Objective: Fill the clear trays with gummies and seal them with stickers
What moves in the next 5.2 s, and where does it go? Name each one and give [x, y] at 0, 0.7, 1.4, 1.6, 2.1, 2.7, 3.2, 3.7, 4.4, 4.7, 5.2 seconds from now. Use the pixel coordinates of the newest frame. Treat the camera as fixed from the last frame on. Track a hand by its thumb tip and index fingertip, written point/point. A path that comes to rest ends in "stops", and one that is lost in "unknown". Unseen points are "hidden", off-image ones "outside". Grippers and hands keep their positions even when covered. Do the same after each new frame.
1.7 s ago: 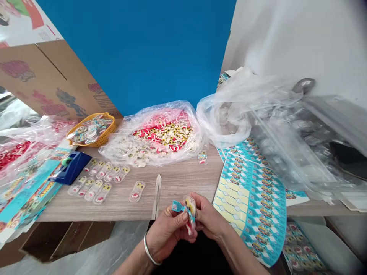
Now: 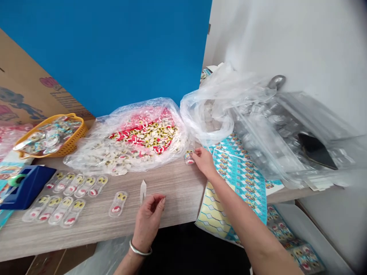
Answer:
clear gummy tray: [118, 204] [118, 204] [118, 204] [118, 204] [118, 204] [118, 204] [118, 204] [118, 204] [118, 204] [119, 205] [111, 239]
blue and yellow sticker sheet: [235, 192] [240, 199] [234, 203] [234, 203] [235, 203] [230, 203] [225, 203] [236, 193] stops
blue sticker strip: hidden hidden hidden hidden hidden hidden [256, 178] [152, 193] [117, 203] [119, 204] [106, 242]
left hand: [168, 201]/[166, 199] [220, 186]/[215, 184] [222, 188]/[216, 185] [223, 190]/[216, 185] [219, 189]/[216, 187] [209, 189]/[209, 183] [217, 193]/[223, 190] [149, 199]/[150, 202] [109, 205]/[109, 204] [111, 205]/[109, 204] [101, 250]/[106, 255]
right hand: [193, 153]/[195, 153] [222, 181]/[220, 177] [220, 182]/[216, 183] [222, 182]/[219, 183] [217, 184]/[214, 186] [221, 180]/[218, 183] [259, 188]/[258, 186] [161, 210]/[153, 202] [123, 205]/[124, 199] [123, 203]/[125, 194] [116, 237]/[116, 226]

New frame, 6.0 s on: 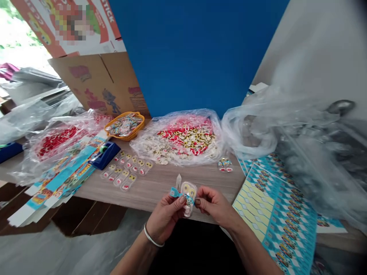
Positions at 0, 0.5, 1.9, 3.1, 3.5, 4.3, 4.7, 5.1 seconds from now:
clear gummy tray: [188, 199] [213, 211] [213, 192] hidden [239, 164] stops
clear gummy tray: [128, 182] [128, 182] [128, 182] [137, 191] [184, 193] [210, 193] stops
clear gummy tray: [121, 178] [121, 178] [121, 178] [130, 185] [172, 190] [191, 201] [199, 191] [197, 193]
clear gummy tray: [115, 175] [115, 175] [115, 175] hidden hidden [183, 186] stops
clear gummy tray: [108, 172] [108, 172] [108, 172] hidden [150, 184] [172, 181] stops
blue sticker strip: [185, 197] [211, 210] [216, 192] hidden hidden hidden hidden hidden
left hand: [184, 198]/[186, 199] [215, 213]/[215, 212] [210, 191]/[212, 189] [133, 184]/[124, 173] [175, 189]/[163, 177] [186, 197]/[189, 183] [203, 198]/[208, 184] [254, 187]/[251, 182]
right hand: [193, 199]/[197, 204] [210, 215]/[209, 207] [222, 187]/[220, 185] unknown

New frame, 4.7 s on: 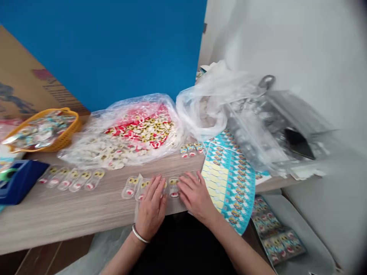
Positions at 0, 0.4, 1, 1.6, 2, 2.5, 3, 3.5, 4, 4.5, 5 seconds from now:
clear gummy tray: [174, 187] [176, 186] [176, 186] [176, 186] [176, 186] [176, 186] [176, 186] [176, 187] [185, 202] [179, 211] [170, 211]
blue and yellow sticker sheet: [229, 183] [231, 188] [239, 196] [227, 202] [221, 196] [246, 196] stops
blue sticker strip: hidden hidden hidden hidden [225, 171] [200, 171] [177, 184] [176, 187] [185, 200] [176, 209] [169, 208]
left hand: [165, 195]/[168, 179] [213, 167]/[211, 162] [217, 177]/[213, 175] [211, 178]/[210, 175] [210, 183]/[219, 182] [196, 176]/[195, 180] [174, 184]/[174, 183] [170, 186]/[170, 185] [179, 200]/[178, 199] [176, 221]/[174, 223] [168, 209]/[169, 211]
right hand: [183, 191]/[179, 185] [224, 189]/[223, 182] [217, 175]/[212, 172] [220, 170]/[218, 174] [232, 170]/[229, 172] [201, 194]/[194, 187] [183, 180]/[182, 179] [181, 184]/[179, 178] [190, 196]/[186, 191] [185, 204]/[182, 200] [178, 207]/[178, 204]

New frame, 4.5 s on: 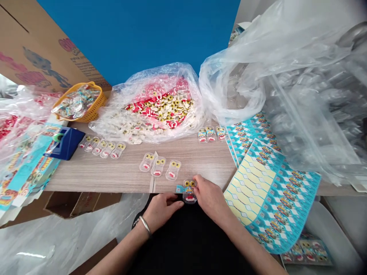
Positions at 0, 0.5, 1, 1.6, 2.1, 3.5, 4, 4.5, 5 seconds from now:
clear gummy tray: [189, 192] [180, 191] [195, 194] [197, 178] [197, 181] hidden hidden hidden hidden
blue and yellow sticker sheet: [274, 195] [274, 195] [274, 195] [274, 195] [274, 195] [267, 201] [266, 201] [256, 196] [249, 194]
blue sticker strip: [186, 189] [179, 188] [193, 190] [194, 176] [197, 181] hidden hidden hidden hidden
left hand: [184, 200]/[182, 202] [178, 189]/[179, 190] [193, 190]/[195, 194] [196, 177]/[195, 177] [191, 176]/[192, 179] [246, 160]/[244, 155] [243, 164]/[242, 163] [238, 163]/[238, 162] [233, 169]/[238, 168]
right hand: [196, 187]/[193, 182] [188, 189]/[188, 185] [196, 192]/[197, 189] [203, 178]/[201, 180] [203, 181]/[200, 181] [255, 171]/[252, 167] [246, 163]/[240, 162] [248, 159]/[243, 163] [278, 164]/[271, 163]

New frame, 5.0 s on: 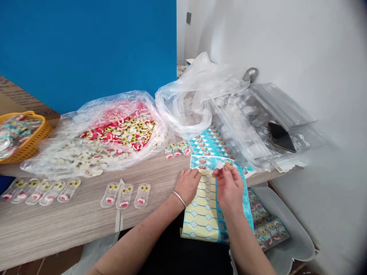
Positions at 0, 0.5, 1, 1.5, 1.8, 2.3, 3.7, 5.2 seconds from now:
clear gummy tray: [142, 196] [142, 196] [142, 196] [142, 196] [145, 196] [151, 219] [152, 207] hidden
blue and yellow sticker sheet: [215, 199] [223, 191] stops
blue sticker strip: [220, 166] [171, 174] [138, 192] [141, 196] [144, 196] [146, 219] [148, 206] hidden
left hand: [198, 179]/[203, 177] [165, 183]/[166, 185] [134, 192]/[134, 195] [134, 194]/[134, 192] [136, 197]/[137, 195] [130, 230]/[127, 229] [148, 207]/[151, 206] [176, 192]/[177, 187]
right hand: [223, 168]/[220, 168] [174, 197]/[165, 191] [144, 188]/[144, 186] [148, 193]/[146, 186] [151, 195]/[147, 188] [155, 214]/[151, 207] [151, 203]/[157, 203] [200, 145]/[199, 143]

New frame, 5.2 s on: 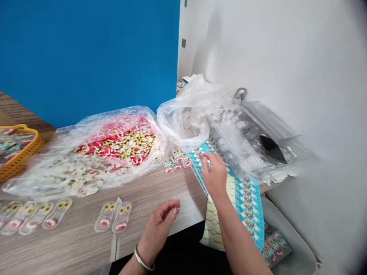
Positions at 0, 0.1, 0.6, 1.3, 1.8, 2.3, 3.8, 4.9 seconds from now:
clear gummy tray: [122, 217] [122, 217] [122, 217] [122, 217] [122, 217] [122, 217] [145, 219] [132, 252]
blue and yellow sticker sheet: [235, 210] [236, 209] [234, 215] [226, 212] [222, 215] [219, 212] [210, 208] [210, 208]
blue sticker strip: hidden hidden hidden hidden hidden [217, 177] [141, 228] [122, 256]
left hand: [181, 210]/[180, 204] [191, 202]/[191, 195] [210, 184]/[205, 177] [201, 185]/[201, 183] [200, 186]/[199, 184] [201, 192]/[206, 188] [136, 226]/[134, 229] [120, 266]/[123, 268]
right hand: [203, 160]/[200, 157] [217, 171]/[216, 167] [214, 200]/[214, 190] [203, 184]/[199, 182] [203, 179]/[201, 182] [219, 177]/[217, 178] [152, 220]/[152, 211] [135, 246]/[135, 236]

